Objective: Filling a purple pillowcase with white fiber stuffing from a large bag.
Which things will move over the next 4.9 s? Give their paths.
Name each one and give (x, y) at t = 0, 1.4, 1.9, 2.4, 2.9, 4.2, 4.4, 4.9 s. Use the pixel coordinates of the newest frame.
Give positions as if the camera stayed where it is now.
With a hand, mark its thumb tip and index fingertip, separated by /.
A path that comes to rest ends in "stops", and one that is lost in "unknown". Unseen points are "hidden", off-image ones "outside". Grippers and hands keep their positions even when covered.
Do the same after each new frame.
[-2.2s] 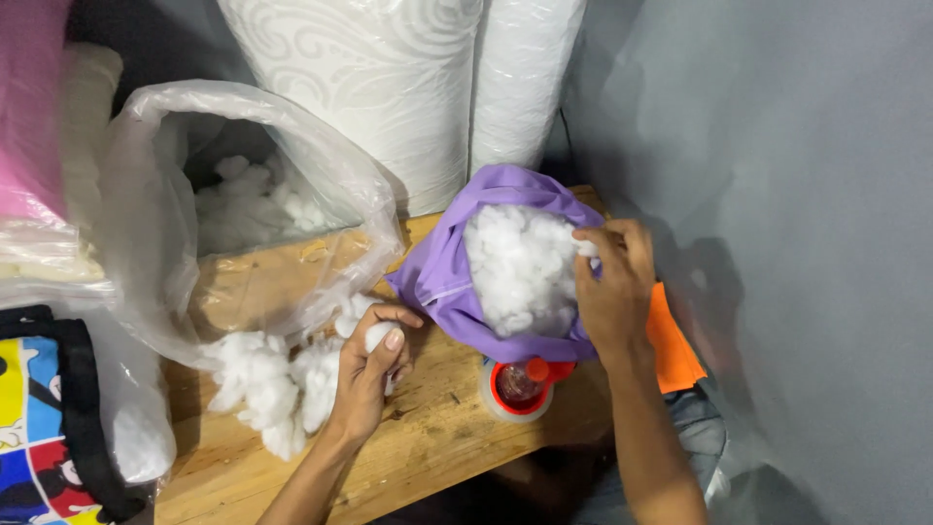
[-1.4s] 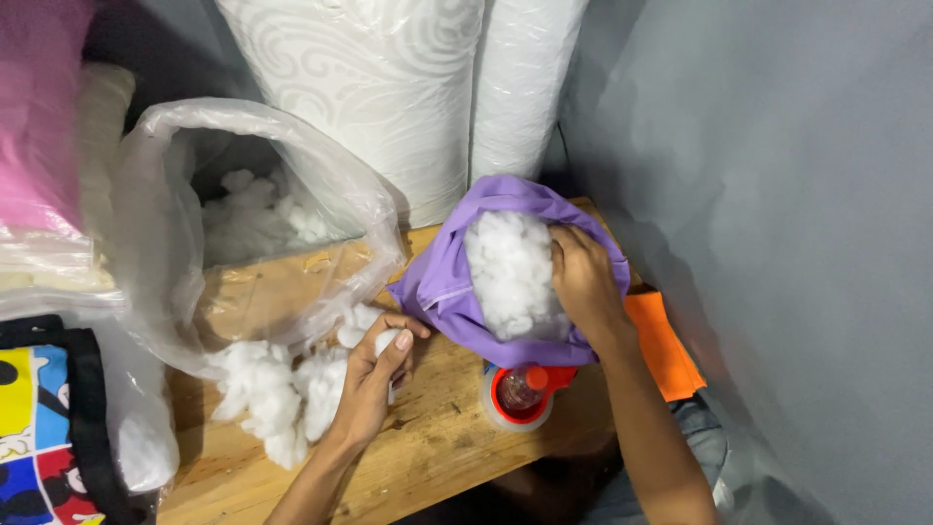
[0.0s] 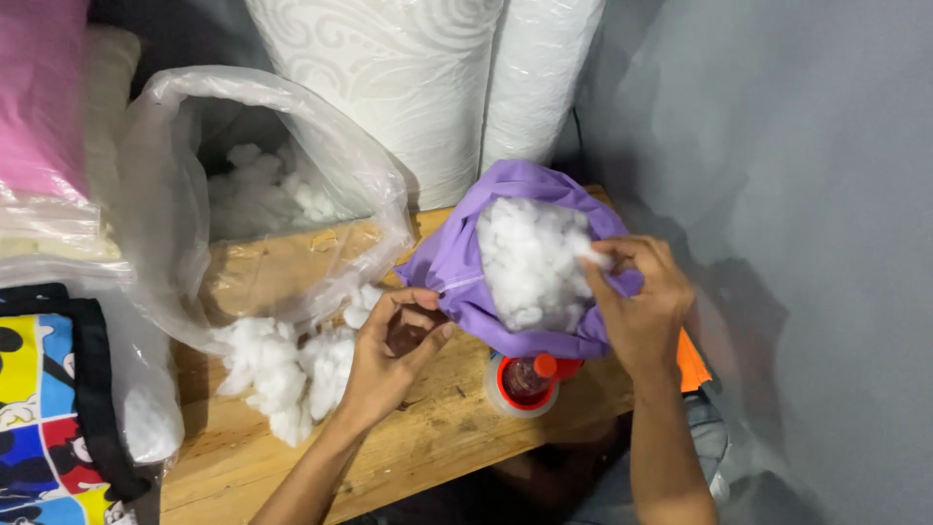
purple pillowcase: (518, 262) (535, 255) (538, 257) (541, 256) (543, 253) (558, 262) (571, 262) (567, 262)
left hand: (456, 333)/(440, 300) (604, 300)/(604, 303) (593, 272)/(597, 270) (610, 304)/(603, 305) (616, 270)/(619, 252) (562, 269)/(530, 223) (549, 257)/(530, 228) (360, 316)/(353, 300)
right hand: (586, 265)/(588, 253) (643, 268)/(654, 268) (643, 263)/(651, 264) (655, 261)/(661, 262) (657, 258)/(666, 259) (675, 267)/(686, 269) (663, 280)/(691, 267) (424, 383)/(413, 364)

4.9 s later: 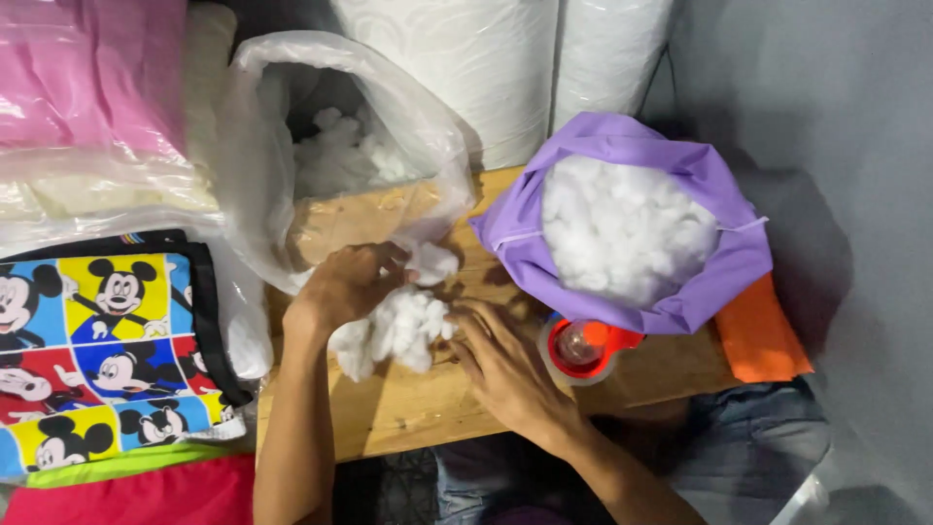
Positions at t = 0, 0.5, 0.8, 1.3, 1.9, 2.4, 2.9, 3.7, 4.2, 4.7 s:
white stuffing clump: (430, 264) (431, 270) (421, 251) (489, 242) (646, 222) (590, 145) (592, 185) (586, 164) (578, 168) (631, 201)
left hand: (409, 271)/(406, 256) (418, 286)/(420, 260) (396, 265)/(408, 228) (436, 226)/(477, 204) (632, 255)/(635, 194) (584, 168)/(588, 159) (595, 201)/(588, 188) (599, 166)/(596, 163) (601, 164)/(603, 156) (636, 198)/(646, 181)
right hand: (460, 339)/(450, 320) (444, 290)/(437, 266) (443, 274)/(443, 252) (515, 278)/(530, 251) (684, 242)/(693, 233) (698, 216)/(688, 210) (662, 224)/(658, 214) (690, 220)/(689, 204) (665, 241)/(655, 241) (636, 212)/(671, 185)

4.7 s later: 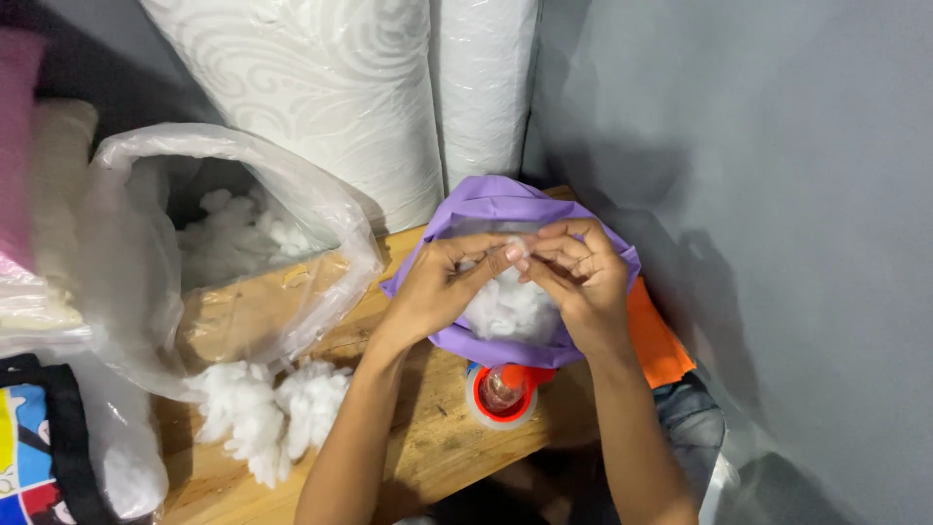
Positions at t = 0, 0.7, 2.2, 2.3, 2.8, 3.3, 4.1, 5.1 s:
white stuffing clump: (516, 252) (477, 249) (472, 233) (490, 241) hidden hidden hidden hidden
white stuffing tuft: hidden hidden hidden hidden hidden (353, 398) (343, 418) (394, 390)
left hand: (516, 252)/(523, 235) (474, 259)/(487, 211) (477, 250)/(461, 202) (490, 258)/(477, 209) (481, 239)/(474, 214) (414, 255)/(404, 224) (325, 430)/(338, 379) (390, 421)/(387, 393)
right hand: (523, 261)/(546, 234) (509, 271)/(518, 219) (517, 250)/(500, 239) (523, 261)/(523, 231) (544, 317)/(540, 312) (548, 326)/(533, 320) (365, 424)/(356, 417) (400, 378)/(397, 362)

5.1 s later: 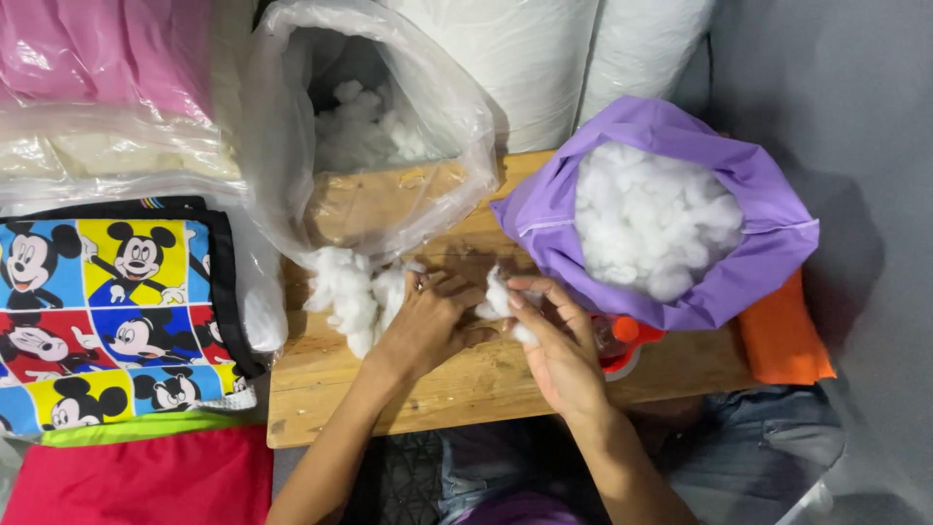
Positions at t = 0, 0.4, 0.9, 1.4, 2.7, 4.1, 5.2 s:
white stuffing tuft: (503, 303) (542, 287) (805, 236) (806, 235) (698, 260) hidden hidden
fluffy white stuffing wad: (392, 292) (392, 292) (392, 292) (392, 292) (392, 292) (392, 292) (424, 309)
left hand: (485, 333)/(487, 306) (526, 327)/(524, 287) (612, 229)/(627, 209) (655, 209)/(659, 184) (646, 258)/(658, 229) (604, 230)/(611, 215) (437, 285)/(437, 260)
right hand: (508, 294)/(508, 278) (546, 286)/(542, 258) (796, 215)/(808, 201) (757, 217)/(767, 211) (695, 267)/(694, 256) (693, 219)/(711, 189) (702, 209)/(704, 191)

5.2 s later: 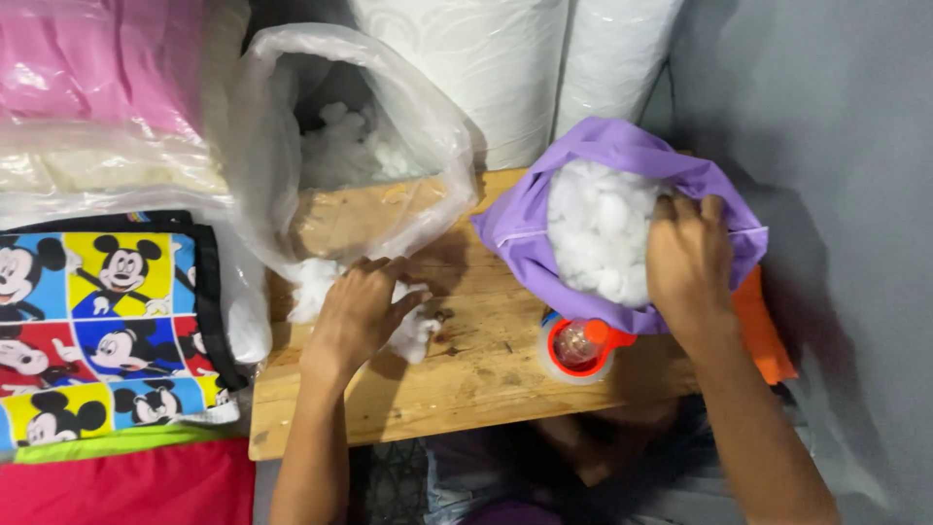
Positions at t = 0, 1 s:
left hand: (417, 295)/(418, 271) (411, 356)/(414, 292)
right hand: (665, 223)/(666, 206) (445, 332)/(443, 316)

